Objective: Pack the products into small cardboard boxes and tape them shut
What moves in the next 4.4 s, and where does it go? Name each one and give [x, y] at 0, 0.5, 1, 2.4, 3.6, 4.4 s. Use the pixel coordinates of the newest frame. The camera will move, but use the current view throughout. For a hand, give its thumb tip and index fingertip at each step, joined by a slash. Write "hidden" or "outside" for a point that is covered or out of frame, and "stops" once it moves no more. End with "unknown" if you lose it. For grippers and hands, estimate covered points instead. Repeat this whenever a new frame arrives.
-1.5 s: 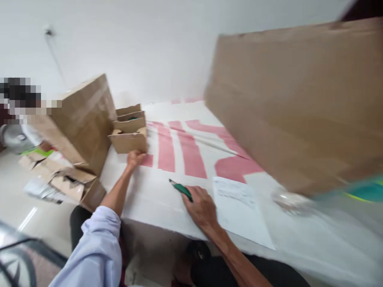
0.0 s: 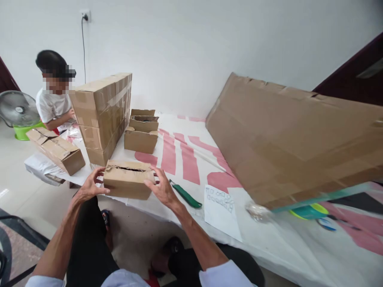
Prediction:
small cardboard box: [128, 179] [146, 180] [140, 178] [146, 179] [134, 172] [141, 178]
small white sticker: hidden [127, 185] [136, 182] [143, 180] hidden hidden
left hand: [110, 189]/[106, 168] [132, 203]/[123, 170] [142, 202]/[133, 167] [150, 200]/[141, 164] [129, 195]/[124, 164] [126, 193]/[114, 169]
right hand: [144, 181]/[146, 169] [169, 179]/[165, 171] [142, 177]/[138, 178] [144, 175]/[140, 175] [215, 193]/[211, 194] [214, 204]/[206, 200]

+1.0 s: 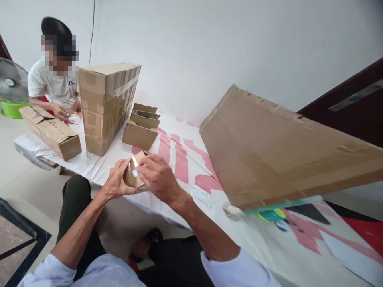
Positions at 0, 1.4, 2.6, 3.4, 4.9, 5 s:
small cardboard box: [136, 170] [143, 171] [130, 163] [136, 171] [138, 174] [136, 177]
left hand: [137, 192]/[133, 158] [145, 191]/[141, 156] [125, 185]/[123, 155] [123, 182]/[112, 159] [119, 185]/[121, 156] [118, 187]/[122, 157]
right hand: [142, 169]/[137, 169] [142, 167]/[138, 167] [200, 191]/[197, 192] [198, 201]/[191, 197] [145, 193]/[143, 193] [146, 188]/[143, 189]

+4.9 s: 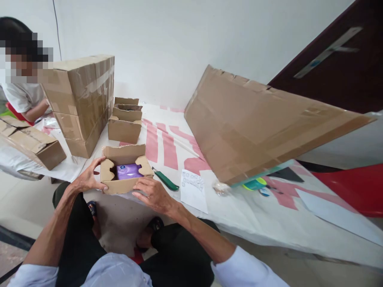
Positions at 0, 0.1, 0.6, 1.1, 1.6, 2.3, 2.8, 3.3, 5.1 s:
purple tissue pack: [128, 171] [128, 171] [125, 177] [124, 178] [128, 178] [120, 136] [133, 124] [129, 138] [126, 133]
left hand: [107, 188]/[106, 157] [106, 190]/[106, 158] [106, 192]/[105, 158] [108, 192]/[104, 156] [108, 192]/[104, 156] [110, 153]/[107, 130] [124, 137]/[125, 119] [119, 142]/[121, 141] [123, 139]/[119, 134]
right hand: [134, 191]/[132, 191] [133, 185]/[131, 187] [134, 182]/[132, 178] [131, 177]/[130, 178] [129, 173]/[130, 176] [142, 147]/[135, 132] [142, 128]/[137, 127] [137, 140]/[133, 141] [142, 157]/[140, 160]

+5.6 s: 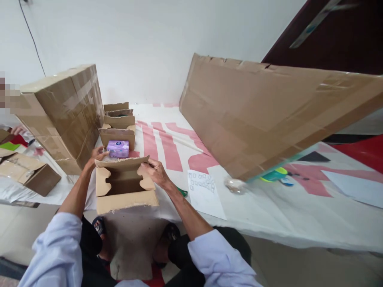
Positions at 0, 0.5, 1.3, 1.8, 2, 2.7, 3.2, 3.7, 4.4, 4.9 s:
small cardboard box: [125, 185] [114, 160] [115, 144] [114, 142] [114, 142] stops
small taped cardboard box: [34, 174] [34, 174] [34, 174] [34, 174] [34, 174] [34, 174] [125, 187] [133, 189] [131, 184] [134, 185]
small white sticker: hidden hidden hidden hidden hidden hidden hidden hidden [115, 187] [124, 186]
right hand: [140, 163]/[140, 165] [130, 144]/[133, 151] [142, 185]/[140, 178] [142, 185]/[139, 177] [143, 184]/[140, 178] [143, 192]/[141, 187] [147, 183]/[143, 181] [154, 185]/[152, 176] [139, 170]/[134, 168] [123, 182]/[123, 185]

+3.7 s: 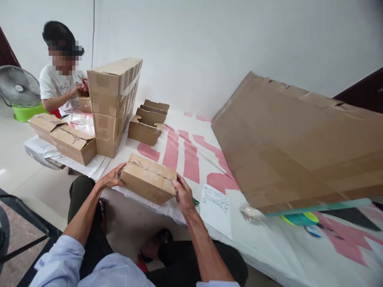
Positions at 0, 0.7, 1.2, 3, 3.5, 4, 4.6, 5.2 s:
small taped cardboard box: [149, 179] [146, 173] [150, 175] hidden hidden [129, 166] [133, 174] [137, 175]
green utility knife: [194, 202] [194, 202] [194, 202] [194, 202] [194, 202] [194, 202] [194, 202] [181, 188]
small white sticker: hidden [140, 168] [150, 169] hidden hidden hidden hidden hidden
right hand: [173, 180]/[171, 173] [171, 159]/[167, 156] [150, 166]/[149, 168] [222, 194]/[218, 195] [218, 194]/[213, 193] [217, 197]/[211, 198] [210, 193]/[205, 192] [183, 195]/[182, 191]

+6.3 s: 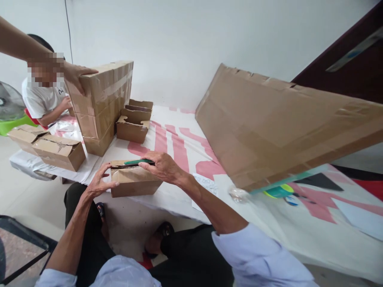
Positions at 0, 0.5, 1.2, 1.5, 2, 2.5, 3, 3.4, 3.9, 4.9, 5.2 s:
small taped cardboard box: [135, 179] [136, 178] [141, 176] [139, 174] [139, 171] [137, 171] [138, 173] [142, 174] [143, 172] [150, 174] [150, 174]
green utility knife: [141, 163] [139, 161] [171, 159] [190, 162] [168, 174] [172, 177] [177, 181] stops
yellow snack box: hidden hidden hidden hidden hidden hidden [139, 173] [137, 174] [141, 169] [145, 138] [147, 124]
left hand: [118, 183]/[116, 166] [119, 184]/[116, 166] [122, 181]/[120, 166] [119, 181]/[117, 162] [119, 181]/[116, 156] [119, 187]/[116, 156] [122, 190]/[118, 158] [124, 191]/[119, 158] [126, 186]/[122, 154] [133, 143]/[127, 132] [137, 136]/[131, 125]
right hand: [140, 163]/[139, 165] [137, 160]/[142, 162] [173, 157]/[174, 160] [192, 161]/[190, 163] [171, 171]/[167, 167] [151, 175]/[151, 172] [151, 185]/[148, 185] [144, 177]/[143, 172] [148, 172]/[144, 165] [166, 133]/[161, 123] [164, 131]/[159, 117]

